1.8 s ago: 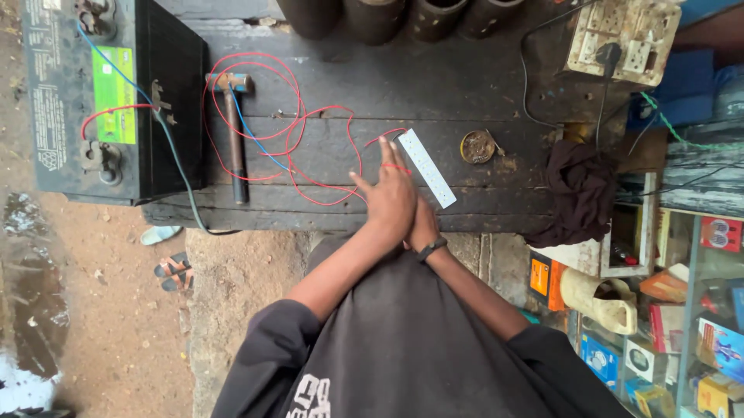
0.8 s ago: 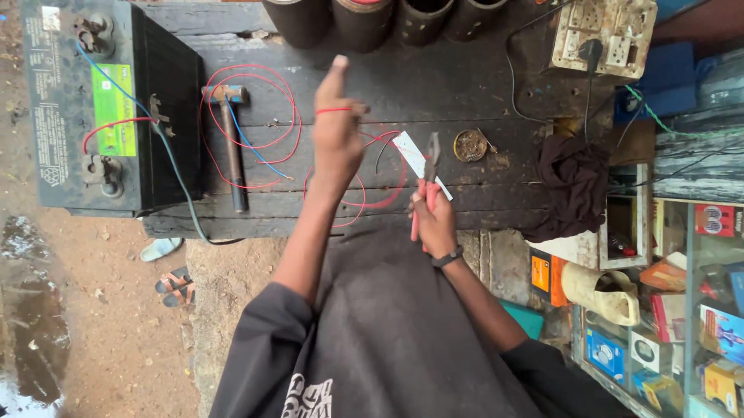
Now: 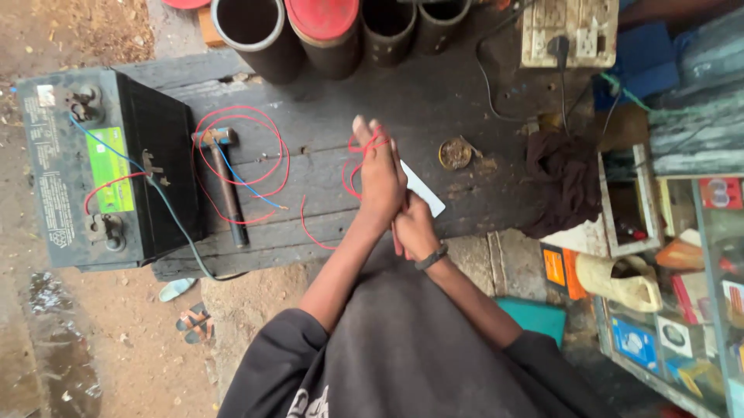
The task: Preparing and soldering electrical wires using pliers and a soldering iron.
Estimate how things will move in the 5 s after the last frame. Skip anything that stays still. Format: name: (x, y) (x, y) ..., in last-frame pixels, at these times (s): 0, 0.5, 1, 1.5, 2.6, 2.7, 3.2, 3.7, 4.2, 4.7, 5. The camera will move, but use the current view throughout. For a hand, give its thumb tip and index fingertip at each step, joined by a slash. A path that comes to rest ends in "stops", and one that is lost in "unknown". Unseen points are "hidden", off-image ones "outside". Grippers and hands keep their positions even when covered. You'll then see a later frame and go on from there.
red-handled pliers: (398, 215) (384, 222) (445, 180) (407, 214) (324, 123) (319, 130) stops
long red wire: (352, 168) (327, 188) (339, 212) (322, 208) outside outside (255, 353) (297, 328) (229, 316) (311, 285) (339, 261)
left hand: (397, 151)/(384, 128) (381, 174)/(372, 186) (348, 216)/(356, 235) (281, 195)/(309, 203) outside outside (222, 396)/(273, 375) (268, 349)/(298, 340) (256, 312)/(258, 310) (326, 300)/(329, 282) (328, 303)/(336, 271)
right hand: (395, 210)/(388, 204) (381, 230)/(375, 223) (432, 193)/(431, 182) (408, 236)/(398, 219) (342, 139)/(326, 117) (329, 146)/(315, 126) (306, 287)/(283, 290) (332, 304)/(332, 301) (352, 298)/(349, 287) (353, 267)/(355, 274) (361, 243)/(348, 261)

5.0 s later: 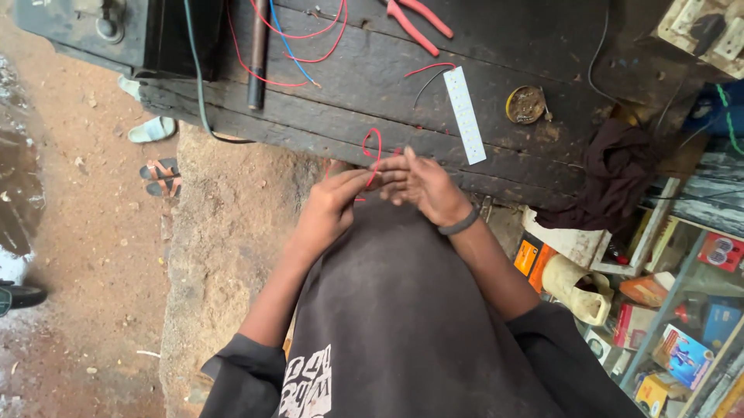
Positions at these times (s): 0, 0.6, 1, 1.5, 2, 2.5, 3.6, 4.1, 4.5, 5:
long red wire: (374, 163) (380, 202) (365, 166) (307, 182) (325, 153) (468, 143) (305, 37) (303, 51) (291, 46) (291, 49)
orange-handled soldering iron: outside outside outside outside hidden hidden outside (681, 55) outside (707, 220)
left hand: (346, 202)/(371, 171) (351, 219)/(366, 191) (349, 121)/(370, 97) (323, 103)/(327, 97) (380, 189)/(396, 168) (422, 160)/(436, 150) (354, 91)/(355, 69) (347, 106)/(329, 79) stops
right hand: (406, 153)/(381, 167) (397, 149)/(376, 146) (375, 185)/(356, 181) (323, 191)/(304, 178) (406, 188)/(412, 151) (450, 157)/(453, 156) outside (738, 80)/outside outside outside

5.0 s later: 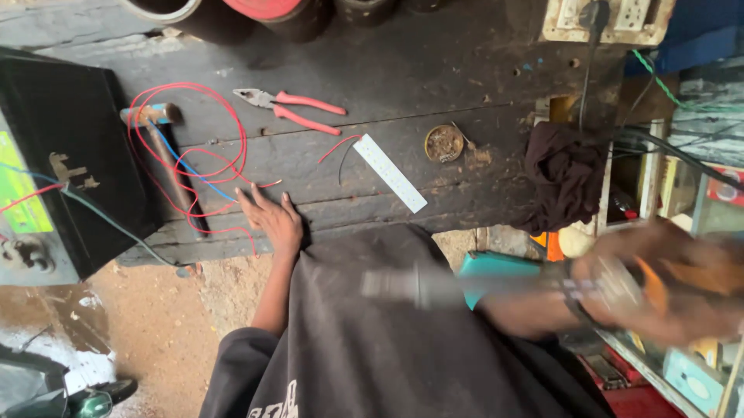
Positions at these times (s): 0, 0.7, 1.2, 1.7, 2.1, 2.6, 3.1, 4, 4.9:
orange-handled soldering iron: (604, 284) (527, 164) (535, 171) (542, 177) (531, 184) (513, 158) (493, 156) (471, 158) (469, 153)
short red lead wire: (338, 144) (338, 144) (338, 144) (338, 144) (338, 144) (342, 141) (370, 116) (392, 121) (392, 120)
left hand: (287, 197)/(250, 186) (288, 196)/(255, 185) (288, 195)/(254, 185) (289, 194)/(254, 185) (381, 186)/(349, 177) (414, 191)/(361, 156) (387, 166)/(377, 137) (388, 114)/(390, 111) (389, 114)/(389, 111)
right hand: (687, 318)/(671, 300) (569, 167)/(547, 175) (577, 176)/(557, 184) (581, 184)/(560, 189) (579, 194)/(548, 194) (557, 172)/(525, 173) (542, 156)/(517, 152) (508, 161)/(492, 157) (504, 154)/(489, 151)

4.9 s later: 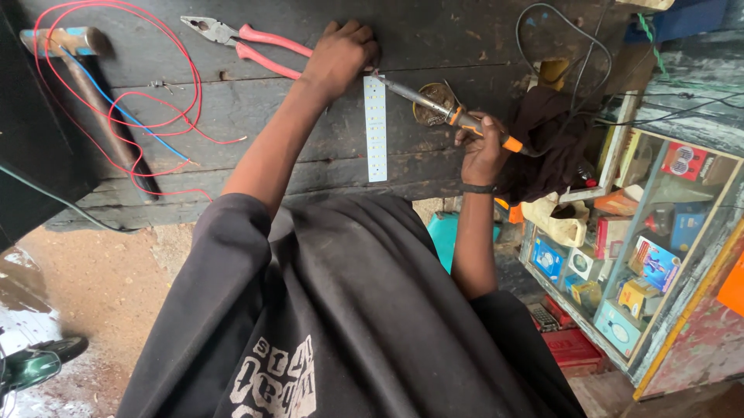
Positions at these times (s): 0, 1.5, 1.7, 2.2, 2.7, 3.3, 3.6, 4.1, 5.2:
right hand: (490, 119)/(475, 115) (486, 120)/(476, 118) (489, 120)/(476, 117) (489, 117)/(474, 116) (488, 115)/(473, 115) (475, 124)/(468, 115) (472, 125)/(464, 116) (472, 123)/(465, 117) (485, 117)/(471, 116)

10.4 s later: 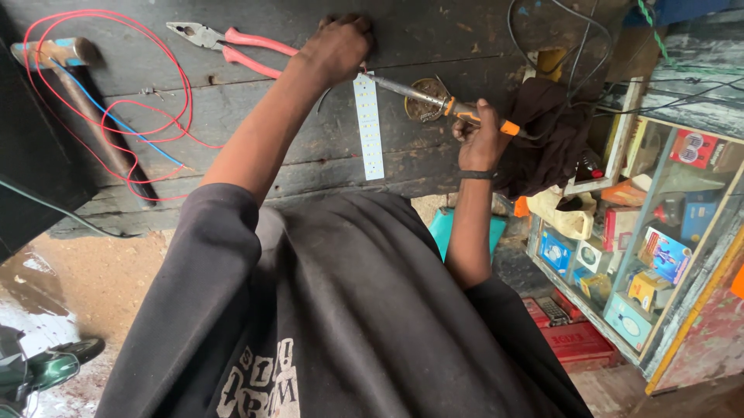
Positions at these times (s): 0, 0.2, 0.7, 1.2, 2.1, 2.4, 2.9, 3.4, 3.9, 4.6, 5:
orange-handled soldering iron: (449, 107) (449, 107) (450, 105) (451, 103) (451, 100) (453, 105) (469, 112) (485, 126) (489, 133) (407, 130) (408, 159)
white LED strip board: (369, 125) (369, 125) (369, 125) (369, 125) (369, 125) (369, 125) (369, 125) (369, 125) (367, 127) (363, 143) (360, 143)
short red lead wire: (363, 66) (362, 67) (362, 66) (363, 65) (364, 62) (368, 57) (333, 18) stops
left hand: (356, 57)/(360, 53) (357, 57)/(360, 54) (357, 57)/(360, 52) (355, 58)/(361, 55) (358, 60)/(361, 51) (357, 51)/(362, 44) (318, 65)/(324, 54) (322, 89)/(324, 78) (316, 108)/(312, 100) (295, 160)/(281, 159) (304, 152)/(292, 150)
right hand: (485, 101)/(475, 106) (485, 101)/(476, 106) (487, 100)/(478, 108) (488, 98)/(478, 103) (489, 92)/(482, 101) (492, 97)/(482, 108) (515, 108)/(492, 123) (545, 124)/(503, 134) (561, 135)/(511, 137) (449, 140)/(428, 127) (443, 162)/(423, 150)

